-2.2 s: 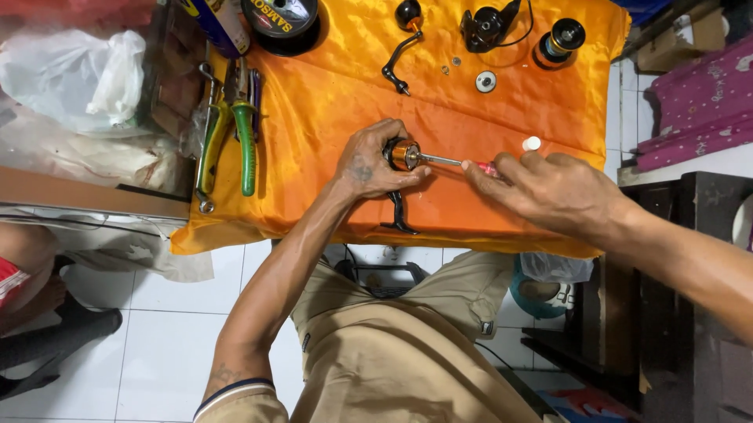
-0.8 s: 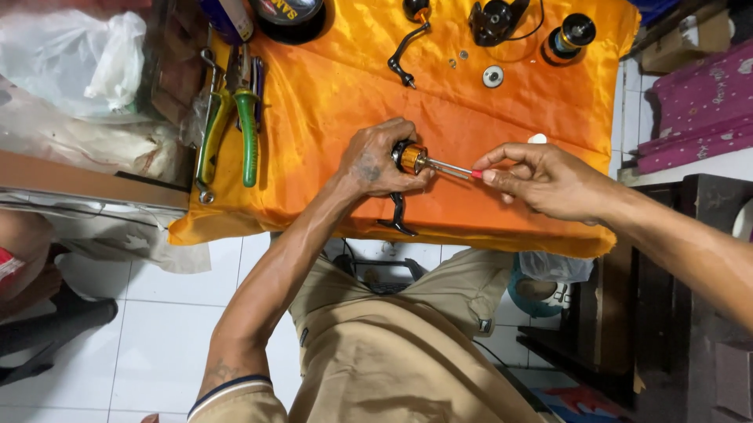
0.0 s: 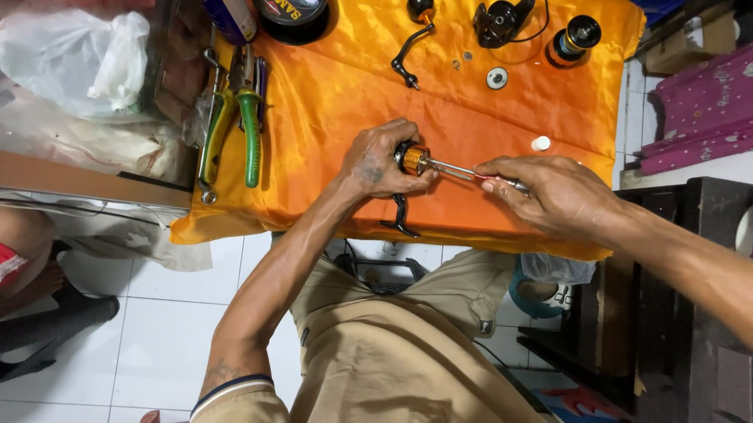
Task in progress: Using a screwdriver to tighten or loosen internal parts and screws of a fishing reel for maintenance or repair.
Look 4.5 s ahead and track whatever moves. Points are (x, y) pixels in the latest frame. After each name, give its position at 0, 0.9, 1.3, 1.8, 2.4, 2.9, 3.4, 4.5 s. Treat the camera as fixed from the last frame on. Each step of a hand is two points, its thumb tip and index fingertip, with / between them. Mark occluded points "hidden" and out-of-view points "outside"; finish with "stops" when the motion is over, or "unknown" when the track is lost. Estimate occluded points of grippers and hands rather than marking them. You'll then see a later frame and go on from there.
red-handled screwdriver: (482, 177) (488, 190) stops
right hand: (487, 185)/(476, 172) (496, 209)/(477, 190) (506, 211)/(484, 195) (503, 209)/(479, 198) (506, 198)/(493, 193) (492, 225)/(487, 191) (486, 199)/(481, 190) (508, 200)/(489, 191)

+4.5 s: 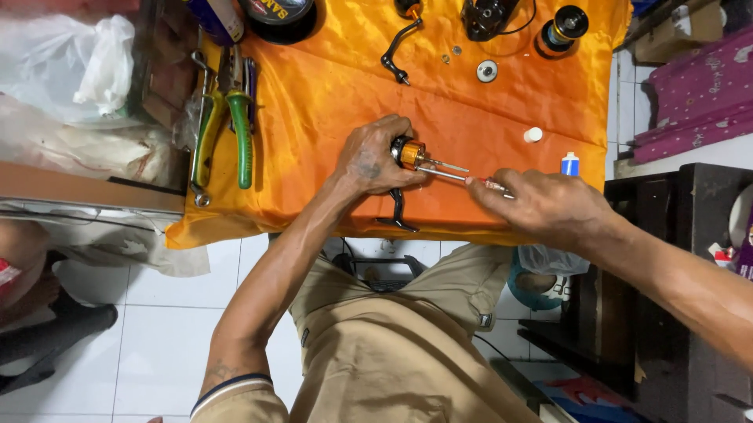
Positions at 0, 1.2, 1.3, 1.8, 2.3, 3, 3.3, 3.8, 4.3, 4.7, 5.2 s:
red-handled screwdriver: (478, 182) (476, 186) (476, 186) (480, 185) (477, 186) (476, 185) (475, 185) (481, 185) (480, 173) (480, 171) (480, 166)
right hand: (500, 192)/(481, 184) (480, 200)/(469, 182) (476, 190)/(464, 178) (495, 194)/(474, 187) (476, 189)/(468, 176) (486, 200)/(467, 186) (478, 197)/(464, 186) (490, 195)/(479, 181) (485, 189)/(476, 167) (487, 187)/(476, 165) (489, 192)/(470, 166)

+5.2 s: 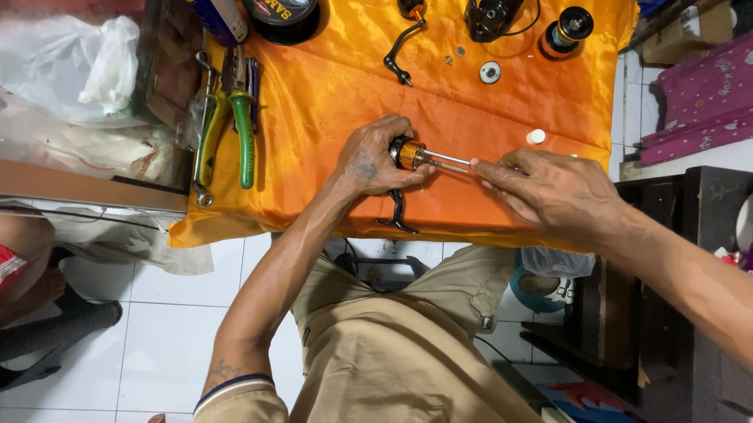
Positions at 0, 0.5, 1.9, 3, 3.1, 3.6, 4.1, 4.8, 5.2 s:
right hand: (491, 192)/(472, 165) (484, 185)/(463, 162) (487, 183)/(479, 176) (511, 167)/(481, 165) (493, 192)/(478, 170) (518, 168)/(484, 164) (486, 205)/(471, 174) (493, 181)/(482, 164) (488, 194)/(471, 163)

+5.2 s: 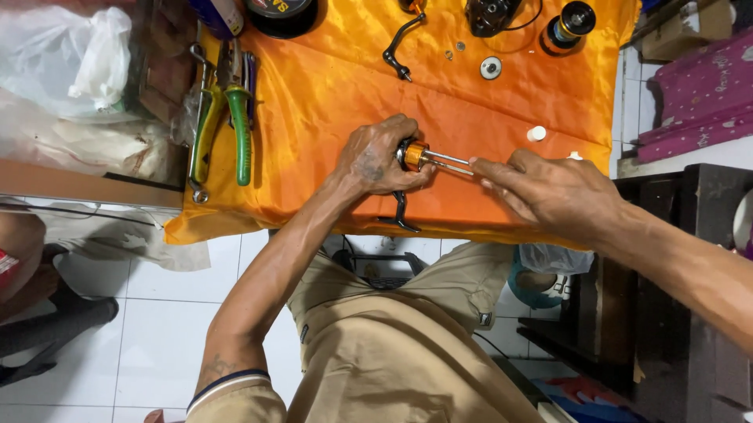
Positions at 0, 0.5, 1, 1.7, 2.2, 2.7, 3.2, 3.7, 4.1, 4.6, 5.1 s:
black and gold fishing reel body: (408, 155) (408, 153) (407, 153) (407, 153) (406, 153) (405, 151) (405, 152) (406, 151) (406, 152) (398, 145) (395, 144)
red-handled screwdriver: (481, 166) (482, 171) (480, 186) (479, 187) (477, 185) (472, 190) (475, 184) (476, 180) (473, 186) (493, 171) (478, 160)
left hand: (431, 168)/(416, 146) (439, 170)/(413, 148) (437, 177)/(415, 144) (435, 175)/(413, 144) (434, 175)/(412, 143) (436, 172)/(412, 142) (437, 169)/(411, 142) (433, 172)/(411, 142) (433, 173)/(409, 142) (434, 160)/(405, 144) (425, 158)/(399, 143)
right hand: (489, 193)/(472, 162) (487, 181)/(476, 162) (492, 200)/(471, 180) (507, 200)/(482, 190) (500, 194)/(479, 188) (473, 196)/(459, 177) (495, 194)/(481, 187) (495, 195)/(476, 182) (479, 198)/(469, 182) (500, 196)/(487, 162) (488, 180)/(474, 155)

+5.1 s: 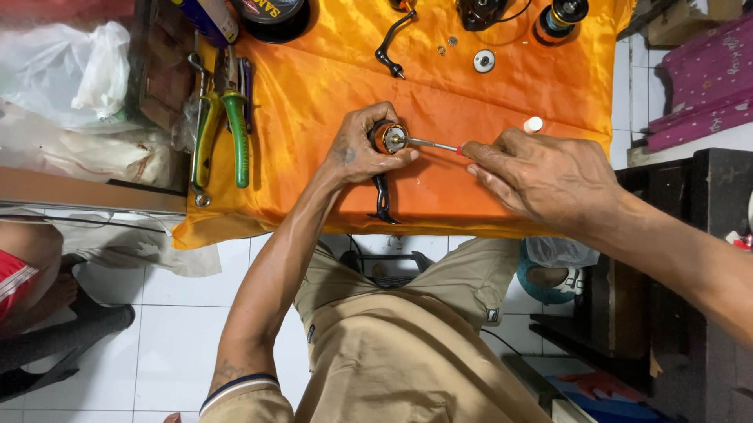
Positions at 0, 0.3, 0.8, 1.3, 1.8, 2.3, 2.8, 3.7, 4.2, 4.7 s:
black and gold fishing reel body: (387, 140) (386, 140) (387, 141) (388, 141) (388, 140) (389, 140) (389, 142) (375, 129) (332, 109) (359, 55)
red-handled screwdriver: (469, 152) (468, 151) (468, 154) (466, 155) (469, 155) (468, 154) (465, 153) (472, 154) (414, 223) (409, 122)
left hand: (417, 152)/(391, 138) (417, 152)/(391, 139) (418, 152)/(391, 140) (420, 151)/(391, 141) (421, 149)/(395, 139) (420, 149)/(397, 139) (421, 152)/(394, 141) (401, 131)/(381, 125) (330, 78)/(342, 91) (312, 52)/(373, 40)
right hand: (480, 171)/(465, 146) (477, 172)/(465, 146) (479, 170)/(462, 143) (485, 157)/(463, 153) (476, 187)/(467, 150) (472, 181)/(462, 150) (484, 154)/(465, 149) (474, 181)/(479, 139) (424, 240)/(413, 220) (407, 132)/(402, 115)

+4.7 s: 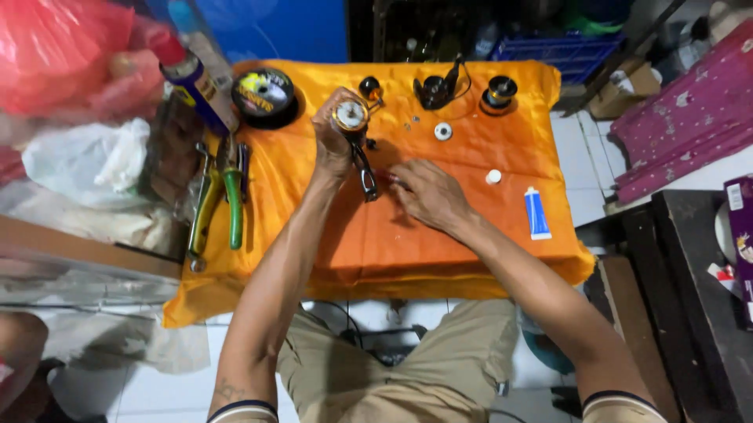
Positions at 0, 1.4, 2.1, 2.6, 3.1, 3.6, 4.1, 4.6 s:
black and gold fishing reel body: (351, 123) (383, 111) (381, 120) (388, 103) stops
red-handled screwdriver: (397, 180) (413, 172) stops
left hand: (310, 120)/(363, 112) (395, 120)/(386, 108) (393, 102)/(379, 95) (386, 71)/(381, 82) (383, 73)/(378, 93) (389, 76)/(384, 94) (378, 73)/(374, 91) (386, 72)/(380, 90)
right hand: (395, 189)/(390, 173) (404, 117)/(402, 111) (405, 124)/(405, 121) (414, 111)/(414, 125) (411, 117)/(408, 117) (410, 117)/(411, 138) (409, 117)/(408, 117) (403, 120)/(409, 123)

